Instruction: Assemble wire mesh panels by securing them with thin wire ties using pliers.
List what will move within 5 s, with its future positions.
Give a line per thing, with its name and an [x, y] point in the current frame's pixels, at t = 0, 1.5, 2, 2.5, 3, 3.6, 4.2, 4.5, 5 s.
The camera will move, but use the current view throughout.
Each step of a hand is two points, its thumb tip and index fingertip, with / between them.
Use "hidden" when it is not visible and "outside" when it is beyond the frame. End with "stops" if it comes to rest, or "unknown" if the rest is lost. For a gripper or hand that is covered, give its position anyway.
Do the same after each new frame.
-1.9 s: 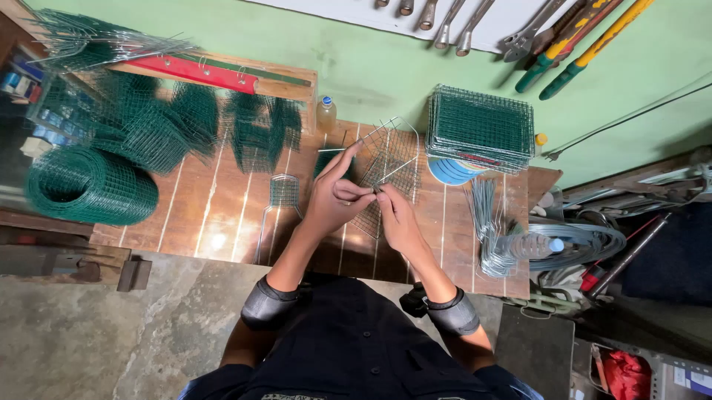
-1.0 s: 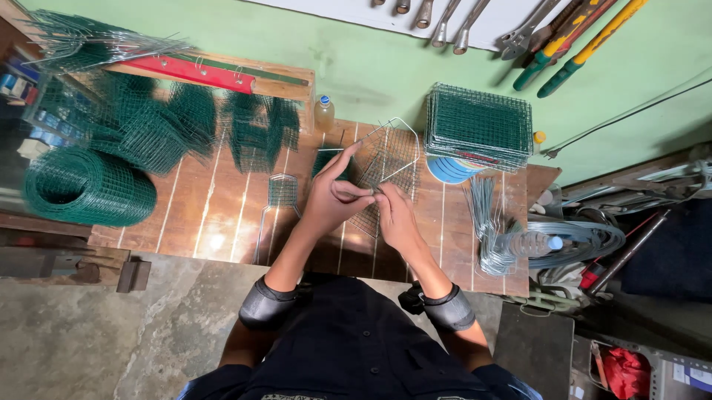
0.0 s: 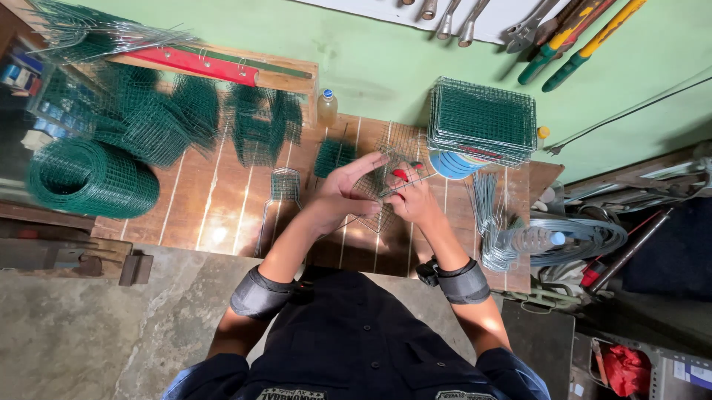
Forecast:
bent wire frame with mesh panel: [396, 167] [388, 154] [398, 162] [399, 168] [390, 162] [370, 151] [343, 149] stops
red-handled pliers: [398, 178] [379, 189] [400, 186] [398, 185] [403, 194] [408, 178] [387, 171] [386, 173] [378, 175]
left hand: [372, 210]/[378, 155] [369, 188]/[353, 144] [379, 213]/[369, 146] [375, 221]/[375, 152] [366, 213]/[361, 140] [345, 189]/[338, 129] [323, 178]/[310, 133] [322, 176]/[310, 130] [317, 167]/[320, 142]
right hand: [388, 197]/[390, 184] [380, 192]/[379, 194] [387, 201]/[390, 192] [387, 199]/[389, 188] [378, 197]/[395, 178] [399, 168]/[398, 173] [381, 159]/[370, 157] [380, 159]/[370, 158] [367, 165]/[364, 173]

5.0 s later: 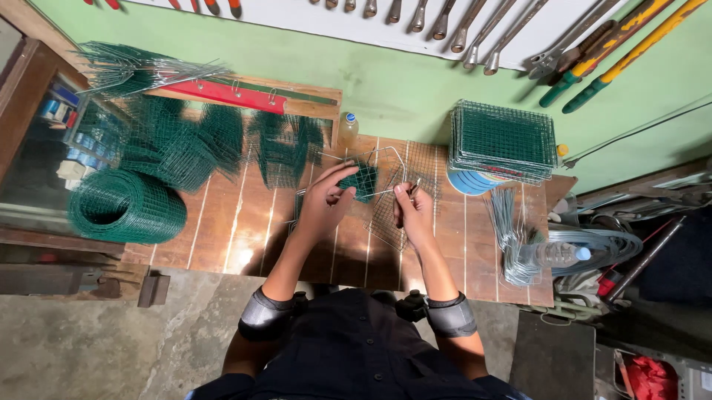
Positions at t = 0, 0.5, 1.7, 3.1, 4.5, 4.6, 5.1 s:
bent wire frame with mesh panel: [372, 172] [370, 174] [367, 180] [360, 184] [361, 177] [359, 172] [361, 170]
red-handled pliers: [409, 197] [402, 203] [398, 207] [395, 212] [399, 198] [400, 197] [373, 199]
left hand: [353, 191]/[355, 167] [365, 202]/[368, 175] [361, 202]/[364, 189] [358, 210]/[348, 205] [359, 203]/[360, 200] [357, 200]/[363, 196] [361, 199]/[362, 177]
right hand: [398, 188]/[395, 195] [394, 192]/[388, 197] [389, 196]/[387, 207] [384, 202]/[384, 211] [388, 191]/[385, 198] [390, 191]/[388, 198] [374, 200]/[372, 199]

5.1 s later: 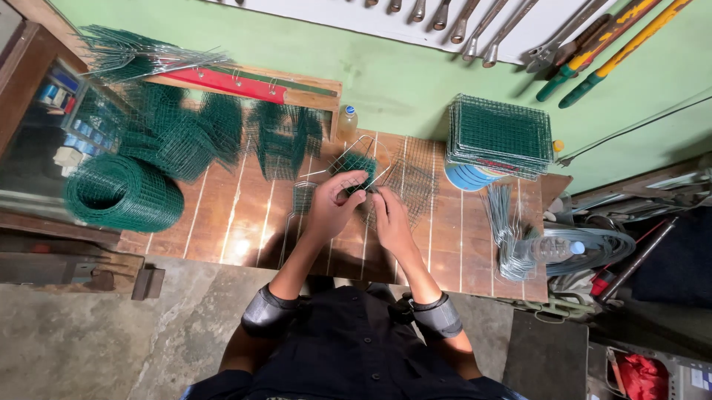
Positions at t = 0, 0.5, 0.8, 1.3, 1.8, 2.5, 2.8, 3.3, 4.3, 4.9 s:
bent wire frame with mesh panel: [363, 164] [358, 166] [358, 164] [358, 164] [359, 165] [359, 169] [360, 174] [358, 175] [369, 176] [371, 183]
red-handled pliers: [375, 194] [369, 194] [368, 193] [367, 192] [371, 195] [373, 196] [369, 193] [369, 193] [379, 206] [379, 208]
left hand: [362, 194]/[364, 172] [358, 192]/[361, 171] [357, 191]/[359, 168] [355, 190]/[359, 167] [360, 197]/[362, 169] [360, 199]/[362, 173] [354, 192]/[360, 177] [357, 190]/[361, 174] [361, 214]/[366, 176] [359, 216]/[369, 180]
right hand: [375, 195]/[373, 195] [370, 193]/[370, 196] [369, 193]/[370, 198] [368, 193]/[365, 198] [372, 194]/[371, 200] [375, 198]/[372, 190] [371, 194]/[372, 198] [371, 194]/[370, 201] [379, 206]/[380, 201] [378, 211]/[377, 207]

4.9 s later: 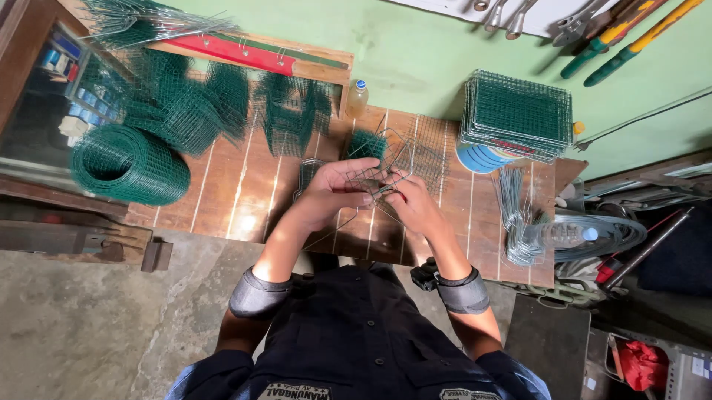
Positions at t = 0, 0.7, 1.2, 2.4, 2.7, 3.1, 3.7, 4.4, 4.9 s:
bent wire frame with mesh panel: [379, 166] [381, 172] [371, 164] [386, 155] [394, 147] [393, 147] [387, 150] [385, 154] [394, 151]
red-handled pliers: [387, 192] [398, 191] [409, 184] [411, 190] [417, 180] [418, 176] [409, 179] [407, 182] [414, 180]
left hand: [367, 200]/[378, 162] [371, 201]/[385, 166] [366, 193]/[373, 157] [365, 170]/[356, 160] [366, 173]/[358, 165] [367, 180]/[371, 155] [364, 169]/[366, 154] [363, 171]/[362, 158] [370, 179]/[369, 154]
right hand: [385, 195]/[384, 191] [389, 188]/[384, 180] [401, 177]/[397, 174] [417, 176]/[408, 151] [407, 169]/[404, 172] [407, 167]/[405, 179] [398, 171]/[400, 184] [396, 173]/[396, 185] [403, 170]/[401, 182]

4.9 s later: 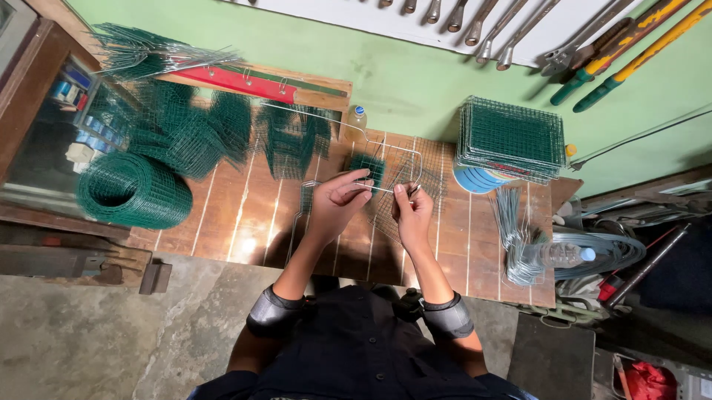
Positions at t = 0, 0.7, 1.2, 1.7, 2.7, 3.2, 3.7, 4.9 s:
red-handled pliers: [409, 196] [406, 199] [399, 202] [398, 201] [404, 198] [397, 199] [392, 198] [392, 194]
left hand: [367, 195]/[365, 171] [366, 195]/[367, 173] [362, 190]/[359, 176] [361, 193]/[358, 177] [366, 198]/[342, 161] [371, 198]/[374, 177] [366, 192]/[365, 179] [369, 187]/[365, 170]
right hand: [398, 187]/[397, 198] [398, 188]/[397, 201] [389, 192]/[392, 207] [387, 193]/[392, 207] [400, 184]/[399, 199] [392, 186]/[390, 201] [384, 188]/[384, 200] [381, 188]/[387, 205]

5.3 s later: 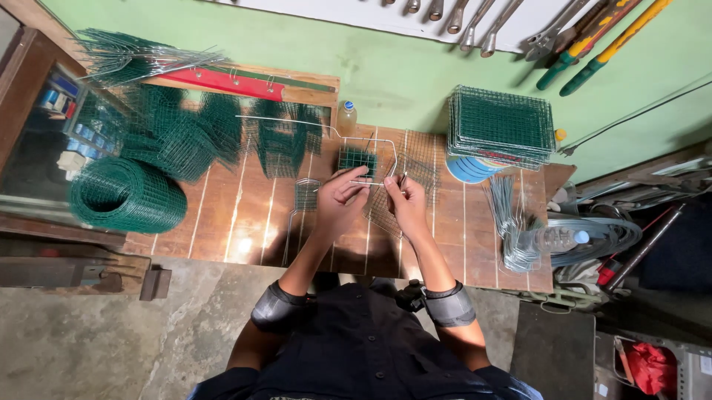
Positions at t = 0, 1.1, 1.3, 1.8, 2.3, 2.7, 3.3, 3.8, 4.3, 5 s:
bent wire frame with mesh panel: [368, 161] [367, 162] [366, 164] [364, 166] [357, 178] [364, 188] [374, 160] stops
red-handled pliers: [398, 188] [390, 193] [391, 193] [386, 197] [412, 197] stops
left hand: [366, 189]/[364, 166] [364, 184]/[361, 169] [365, 187]/[359, 165] [361, 185]/[359, 176] [343, 187]/[352, 191] [347, 180]/[342, 173] [362, 188]/[364, 169] [363, 192]/[365, 166] [358, 184]/[361, 167] [357, 181]/[360, 170]
right hand: [388, 179]/[389, 194] [380, 184]/[377, 192] [381, 184]/[382, 198] [377, 189]/[382, 205] [409, 183]/[398, 185] [401, 186]/[397, 193] [403, 180]/[402, 193] [402, 183]/[402, 197] [398, 187]/[396, 194] [395, 189]/[393, 196]

